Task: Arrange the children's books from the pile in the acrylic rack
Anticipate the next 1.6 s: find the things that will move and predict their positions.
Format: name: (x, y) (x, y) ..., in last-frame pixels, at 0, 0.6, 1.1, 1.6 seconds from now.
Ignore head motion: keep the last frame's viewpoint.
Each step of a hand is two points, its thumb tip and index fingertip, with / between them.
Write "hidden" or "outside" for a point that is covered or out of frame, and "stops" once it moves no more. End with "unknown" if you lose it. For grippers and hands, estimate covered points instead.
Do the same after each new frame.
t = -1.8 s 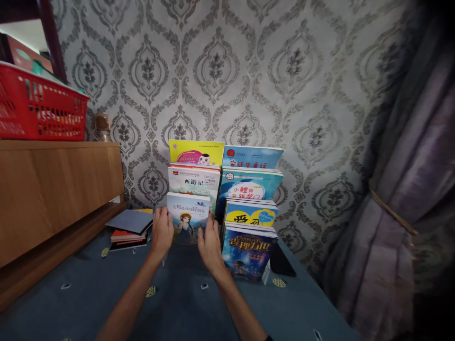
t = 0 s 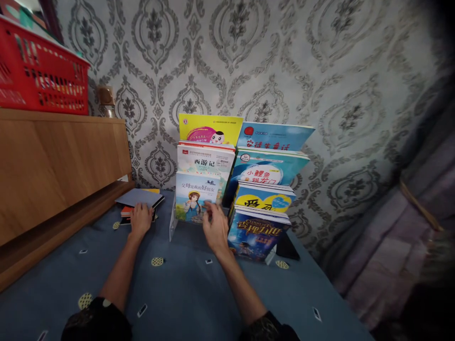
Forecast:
thin gray-blue book: (139, 197) (136, 200) (133, 201) (129, 212)
left hand: (150, 208)/(147, 206) (142, 209)/(140, 212) (139, 212)/(136, 210) (126, 226)/(131, 224)

